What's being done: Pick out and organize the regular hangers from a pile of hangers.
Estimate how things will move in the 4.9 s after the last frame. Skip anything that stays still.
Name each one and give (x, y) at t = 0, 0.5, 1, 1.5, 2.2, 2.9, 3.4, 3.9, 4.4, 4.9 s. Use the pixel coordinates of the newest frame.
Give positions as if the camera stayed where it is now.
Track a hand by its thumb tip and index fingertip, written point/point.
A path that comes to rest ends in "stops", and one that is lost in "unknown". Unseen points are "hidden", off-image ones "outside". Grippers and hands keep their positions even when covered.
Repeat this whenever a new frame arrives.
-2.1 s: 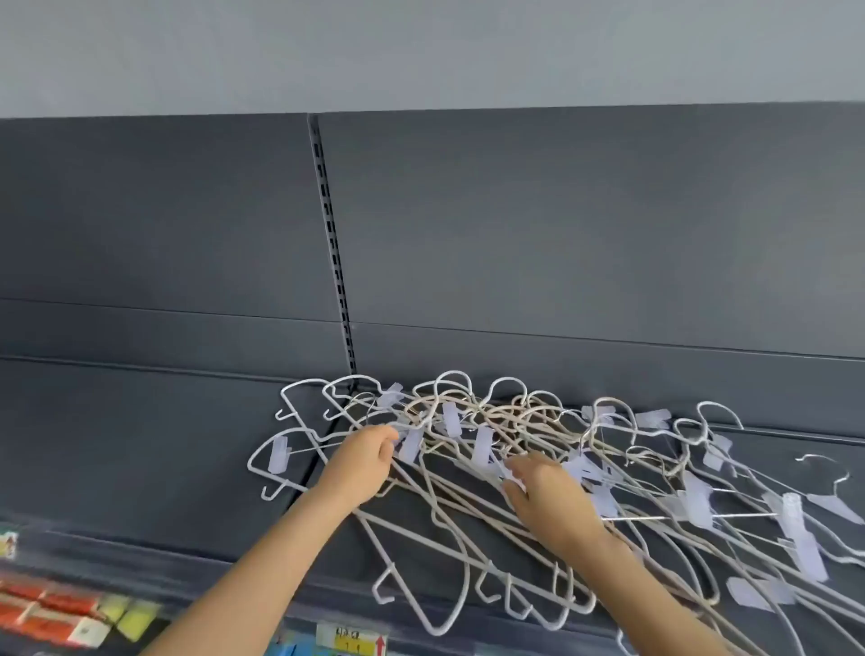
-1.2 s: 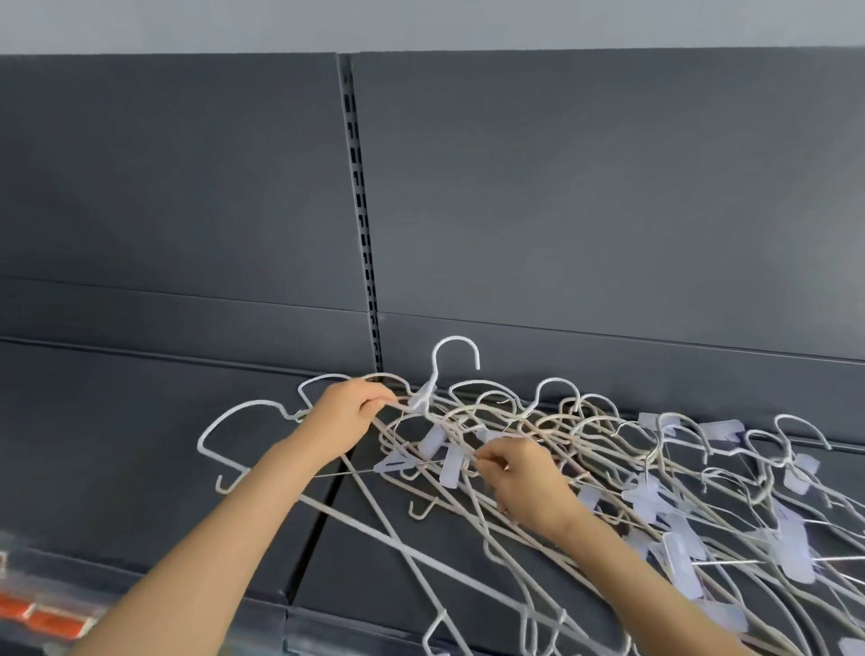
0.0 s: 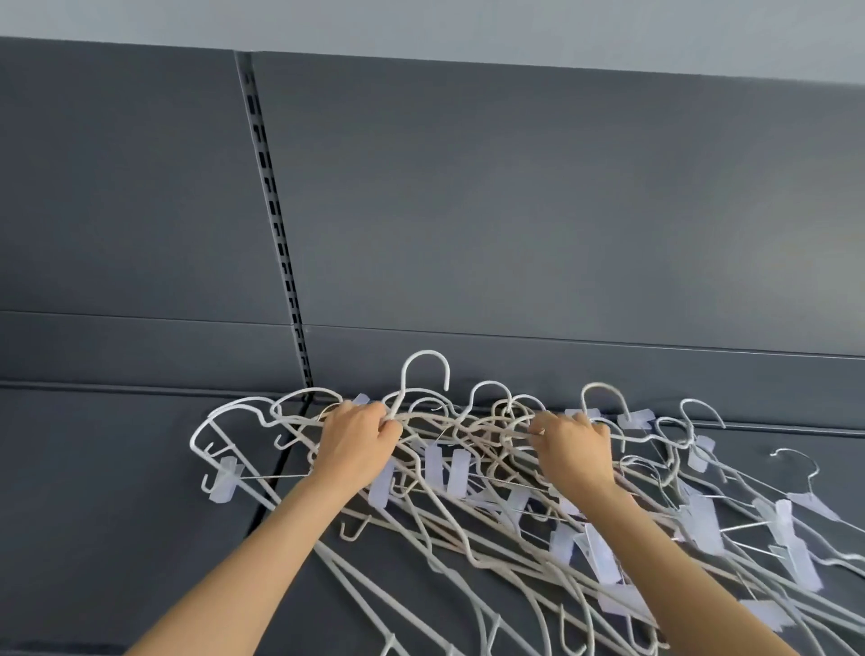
white plastic hanger: (385, 480) (393, 467) (457, 485) (467, 482) (478, 488) (504, 479) (489, 488) (486, 484) (461, 465) (345, 479)
beige plastic hanger: hidden hidden hidden hidden hidden hidden hidden (526, 498) (503, 476) (436, 477)
metal hanger with clips: hidden hidden hidden hidden (640, 496) (681, 472) (771, 495) (756, 502) stops
left hand: (391, 412)/(374, 438) (402, 387)/(393, 417) (473, 414)/(465, 431) (479, 413)/(471, 427) (491, 427)/(484, 438) (519, 404)/(516, 425) (514, 429)/(507, 448) (505, 425)/(497, 450) (486, 379)/(483, 391) (352, 353)/(350, 389)
right hand: (544, 426)/(536, 423) (542, 401)/(538, 401) (593, 491)/(586, 469) (569, 478)/(556, 460) (582, 485)/(568, 471) (637, 479)/(635, 479) (795, 515)/(785, 523) (617, 477)/(625, 497) (584, 428)/(588, 451) (528, 398)/(525, 422)

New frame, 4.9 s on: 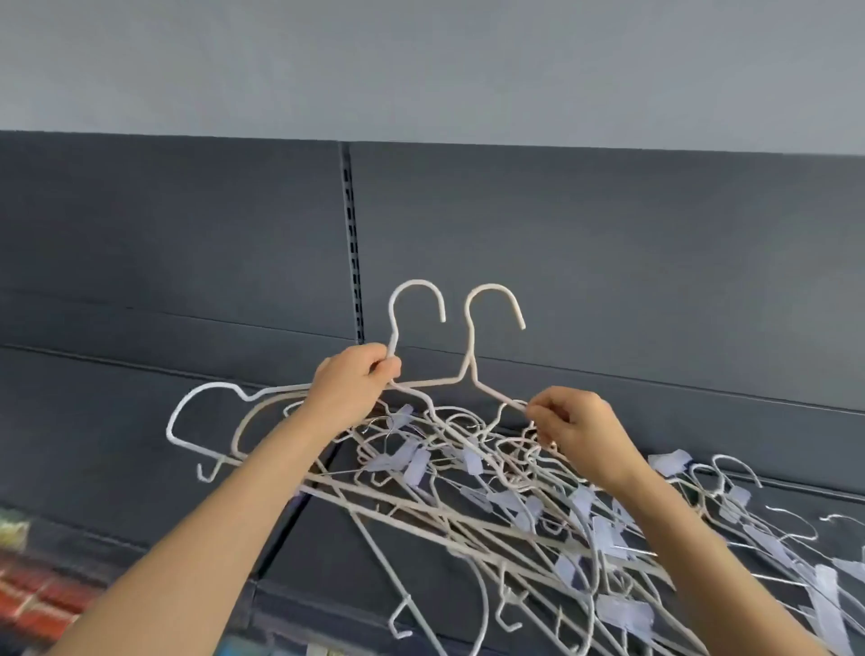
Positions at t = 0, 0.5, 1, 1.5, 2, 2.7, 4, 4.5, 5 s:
white plastic hanger: (378, 446) (207, 416) (33, 402) (4, 410) outside outside outside outside outside
beige plastic hanger: (446, 453) (270, 423) (131, 418) (107, 433) (94, 438) (93, 424) (125, 453) (127, 459) (120, 456)
left hand: (394, 352)/(390, 379) (252, 333)/(256, 358) (73, 386)/(74, 400) (22, 424)/(8, 440) (26, 444)/(3, 448) outside (2, 432)/(11, 415) (17, 434)/(22, 425) outside
right hand: (530, 403)/(525, 420) (340, 387)/(336, 403) (177, 398)/(170, 391) (155, 396)/(164, 389) (138, 423)/(162, 398) (145, 376)/(144, 380) (157, 461)/(126, 461) (157, 469)/(123, 464) (128, 474)/(103, 468)

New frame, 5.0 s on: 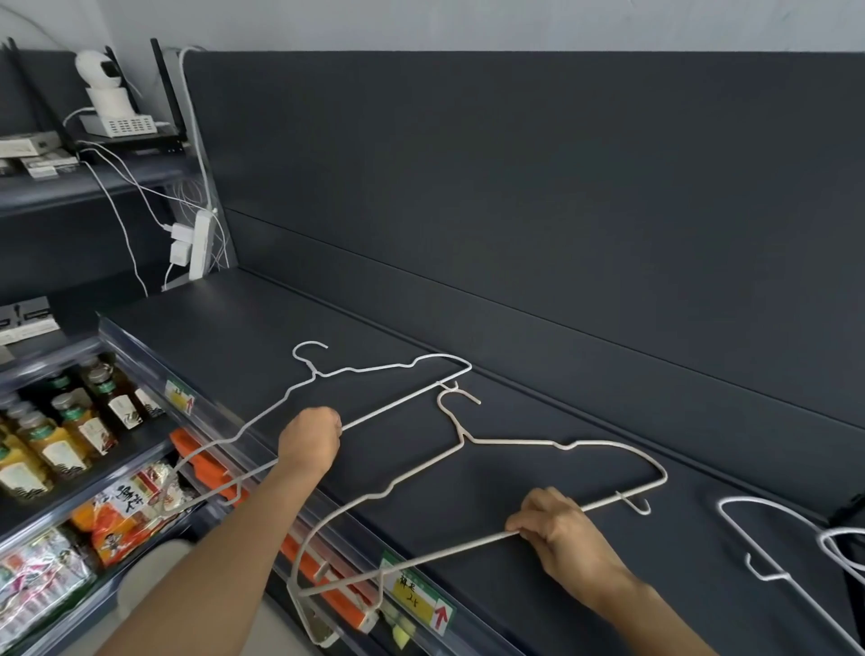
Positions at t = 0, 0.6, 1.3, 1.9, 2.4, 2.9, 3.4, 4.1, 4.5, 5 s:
white plastic hanger: (324, 404) (662, 464) (662, 464) (662, 464) (662, 464) (662, 464) hidden hidden hidden hidden
beige plastic hanger: (476, 492) (476, 475) (461, 451) (461, 451) (461, 451) (461, 451) (461, 451) hidden hidden hidden
left hand: (319, 436)/(332, 441) (452, 448)/(449, 428) outside/(847, 605) outside outside outside outside outside outside outside
right hand: (518, 543)/(501, 534) (561, 515)/(546, 478) outside outside outside outside unknown

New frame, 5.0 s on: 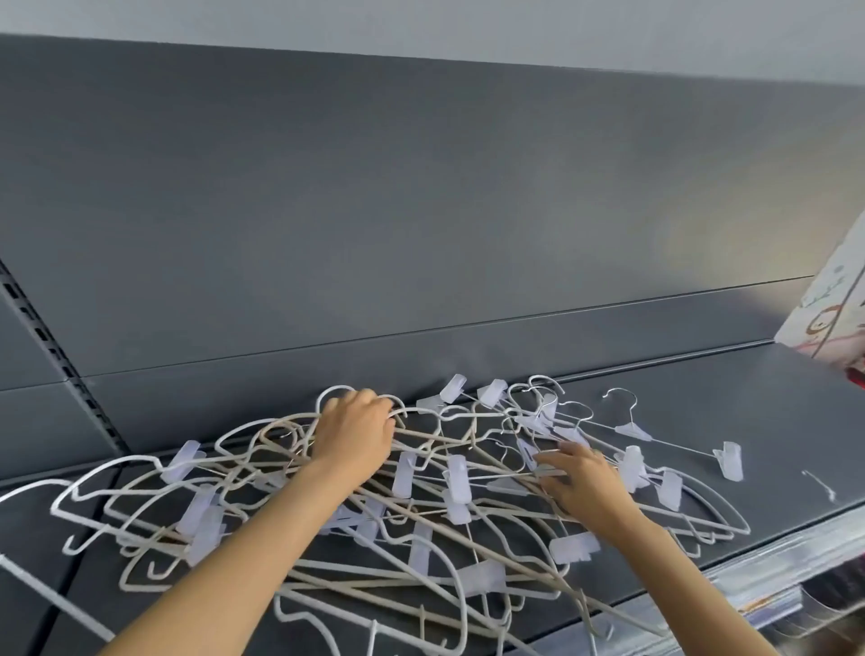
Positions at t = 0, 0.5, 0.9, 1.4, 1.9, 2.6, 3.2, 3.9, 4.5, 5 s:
white plastic hanger: hidden (514, 467) (512, 478) (513, 479) (516, 477) (522, 462) (484, 453) (426, 443) (305, 447) outside
beige plastic hanger: (391, 487) (463, 471) (460, 495) (457, 492) (460, 492) (452, 480) (418, 475) (422, 452) (301, 458) outside
metal hanger with clips: (534, 423) (586, 374) (610, 413) (593, 377) (671, 402) (671, 402) (671, 402) (671, 402) hidden hidden
metal hanger with clips: hidden hidden hidden hidden (583, 432) (644, 427) (637, 432) (637, 432) (637, 432) hidden
left hand: (391, 407)/(390, 394) (421, 425)/(428, 427) (402, 445)/(416, 443) (391, 438)/(408, 439) (411, 440)/(418, 437) (395, 415)/(414, 411) (367, 434)/(380, 416) (361, 408)/(369, 392) (232, 570)/(197, 403) outside
right hand: (541, 475)/(531, 448) (579, 441)/(572, 435) (587, 415)/(581, 408) (585, 373)/(578, 367) (594, 440)/(567, 417) (644, 435)/(631, 410) (528, 415)/(544, 435) (495, 400)/(481, 394) (384, 380)/(363, 380) (164, 434)/(160, 428)

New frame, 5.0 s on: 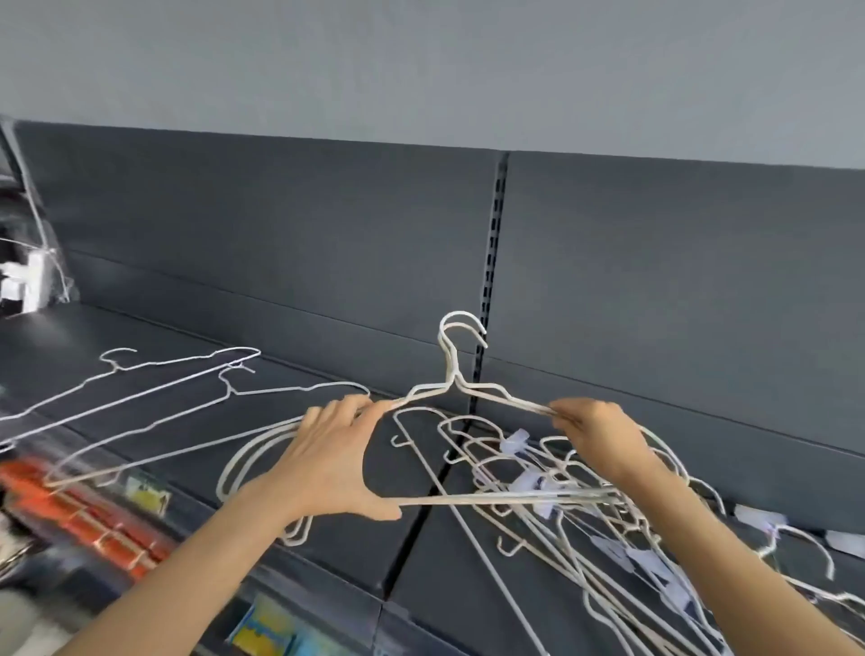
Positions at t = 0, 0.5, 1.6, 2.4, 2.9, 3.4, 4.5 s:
white plastic hanger: (453, 437) (221, 386) (234, 357) (251, 364) (281, 348) (278, 345) (125, 356)
beige plastic hanger: (450, 441) (250, 404) (213, 385) (200, 395) (218, 400) (245, 412) (242, 430)
left hand: (402, 512)/(399, 393) (153, 389)/(142, 400) (140, 386)/(137, 391) (129, 396)/(127, 402) (146, 400)/(144, 407) (179, 431)/(179, 432) (92, 412)/(66, 350)
right hand: (558, 416)/(549, 410) (340, 370)/(338, 365) (318, 335)/(308, 330) (332, 343)/(322, 339) (359, 319)/(350, 314) (352, 337)/(349, 333) (224, 347)/(225, 344)

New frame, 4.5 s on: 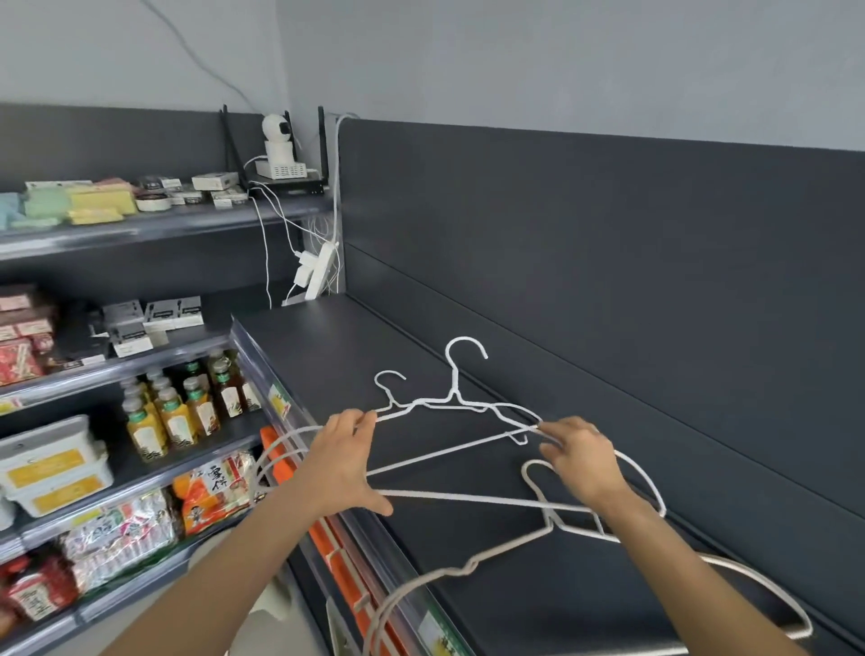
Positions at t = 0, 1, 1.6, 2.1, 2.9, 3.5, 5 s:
white plastic hanger: (456, 450) (392, 431) (412, 446) (412, 446) hidden hidden hidden
left hand: (398, 502)/(377, 403) (430, 446)/(421, 414) (668, 599)/(665, 558) outside outside outside outside
right hand: (547, 445)/(540, 432) (549, 502)/(554, 470) outside outside unknown

